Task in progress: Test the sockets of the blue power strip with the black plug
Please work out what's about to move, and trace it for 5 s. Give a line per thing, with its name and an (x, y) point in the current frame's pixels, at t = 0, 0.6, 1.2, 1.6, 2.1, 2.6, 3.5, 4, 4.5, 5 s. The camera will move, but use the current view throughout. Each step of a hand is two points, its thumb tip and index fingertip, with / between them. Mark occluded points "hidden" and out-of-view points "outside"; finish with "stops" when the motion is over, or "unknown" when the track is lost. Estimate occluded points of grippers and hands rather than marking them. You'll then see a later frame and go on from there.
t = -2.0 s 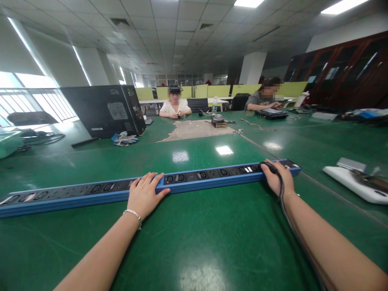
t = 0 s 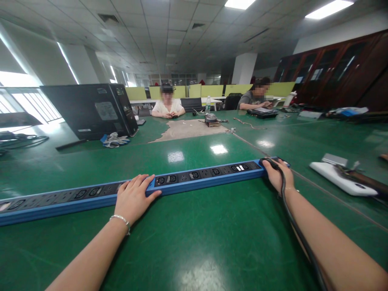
black power plug with cord: (264, 162) (263, 163) (264, 162) (275, 157) (259, 160) (255, 162) (254, 162) (254, 162) (254, 162) hidden
right hand: (265, 163)/(264, 160) (266, 163)/(264, 158) (266, 163)/(264, 158) (277, 158)/(274, 158) (262, 160)/(259, 158) (255, 162)/(254, 159) (254, 164)/(255, 157) (254, 163)/(253, 161) (255, 162)/(253, 161) unknown

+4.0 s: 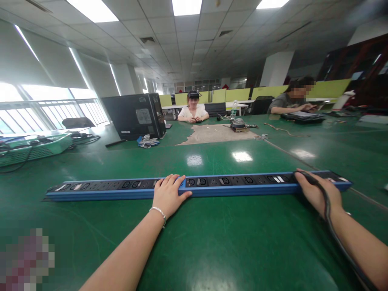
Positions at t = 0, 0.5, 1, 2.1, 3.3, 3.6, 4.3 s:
black power plug with cord: (296, 174) (296, 173) hidden (262, 176) (268, 171) (258, 174) (217, 174)

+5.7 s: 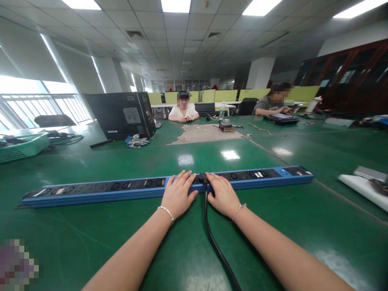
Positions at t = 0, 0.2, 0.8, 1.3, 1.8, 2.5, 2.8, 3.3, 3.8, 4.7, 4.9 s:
black power plug with cord: (202, 178) (202, 178) (201, 177) (203, 177) (188, 168) (167, 176) (168, 177) (169, 180) (170, 181) (154, 169) (128, 173)
left hand: (195, 190)/(195, 175) (199, 190)/(201, 176) (201, 181)/(201, 173) (201, 180)/(204, 173) (189, 170)/(188, 164) (169, 179)/(169, 173) (171, 180)/(170, 174) (173, 182)/(172, 177) (174, 182)/(173, 176) (157, 171)/(154, 164) (135, 174)/(133, 169)

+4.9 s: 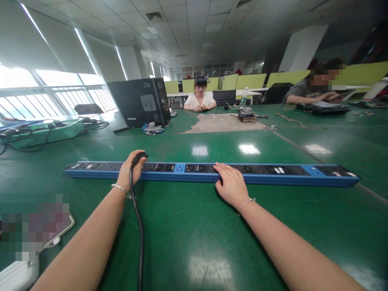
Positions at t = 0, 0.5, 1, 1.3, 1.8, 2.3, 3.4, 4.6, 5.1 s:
black power plug with cord: (141, 156) (146, 163) (147, 165) (145, 166) (145, 166) hidden (171, 163) (178, 168) (178, 167)
left hand: (147, 157)/(145, 153) (149, 166)/(150, 159) (150, 169)/(151, 162) (146, 169)/(150, 160) (151, 163)/(146, 171) unknown
right hand: (221, 179)/(214, 167) (221, 179)/(214, 167) (223, 180)/(214, 167) (222, 179)/(213, 167) (222, 180)/(213, 167) (221, 180)/(213, 167) (214, 176)/(212, 168) (218, 179)/(213, 168) (204, 183)/(198, 168)

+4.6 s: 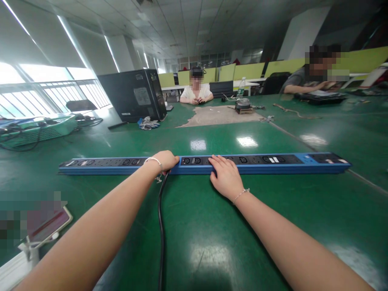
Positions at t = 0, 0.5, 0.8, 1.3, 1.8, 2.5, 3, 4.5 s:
black power plug with cord: (173, 162) (173, 161) (170, 163) (171, 161) (172, 161) (173, 160) (179, 147) (213, 156)
left hand: (180, 159)/(172, 172) (166, 158)/(166, 158) (168, 161)/(171, 157) stops
right hand: (213, 172)/(208, 160) (200, 176)/(193, 161) (169, 171)/(168, 157) (169, 163)/(168, 156) (170, 162)/(168, 156) (171, 159)/(175, 159) (177, 146)/(179, 142) (208, 155)/(207, 154)

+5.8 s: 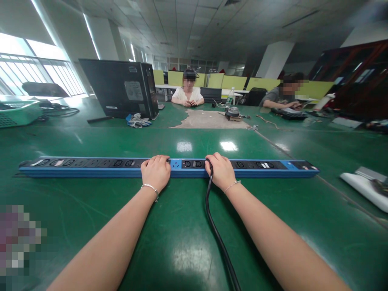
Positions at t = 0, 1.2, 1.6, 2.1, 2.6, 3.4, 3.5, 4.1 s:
black power plug with cord: (209, 162) (211, 163) (211, 162) (223, 151) (255, 158) (253, 162) stops
left hand: (166, 162)/(170, 159) (176, 165)/(175, 157) (184, 170)/(177, 158) stops
right hand: (206, 162)/(205, 160) (206, 163)/(208, 158) (207, 160)/(207, 158) (222, 149)/(217, 144) (255, 156)/(251, 155) (250, 162)/(247, 157) stops

